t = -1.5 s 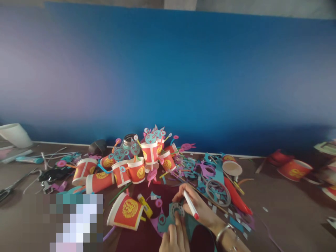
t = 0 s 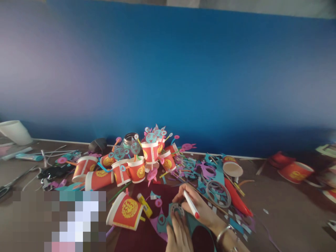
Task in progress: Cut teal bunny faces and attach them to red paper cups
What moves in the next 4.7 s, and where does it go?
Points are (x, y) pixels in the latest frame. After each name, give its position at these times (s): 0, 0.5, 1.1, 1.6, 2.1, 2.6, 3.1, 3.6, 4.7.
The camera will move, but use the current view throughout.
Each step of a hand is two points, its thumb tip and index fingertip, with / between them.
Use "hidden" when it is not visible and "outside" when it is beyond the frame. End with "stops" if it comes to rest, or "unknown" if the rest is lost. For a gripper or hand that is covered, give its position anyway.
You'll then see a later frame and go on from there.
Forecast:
white marker with red cap: (191, 204) (192, 200) (172, 186) (164, 190) (162, 189) (169, 185) (186, 191) (201, 207) (189, 212)
right hand: (185, 207)/(183, 196) (182, 199)/(183, 195) (166, 188)/(170, 195) (159, 193)/(165, 202) (159, 195)/(164, 202) (165, 188)/(170, 198) (179, 190)/(181, 198) (190, 204)/(190, 212) (188, 224)/(178, 205)

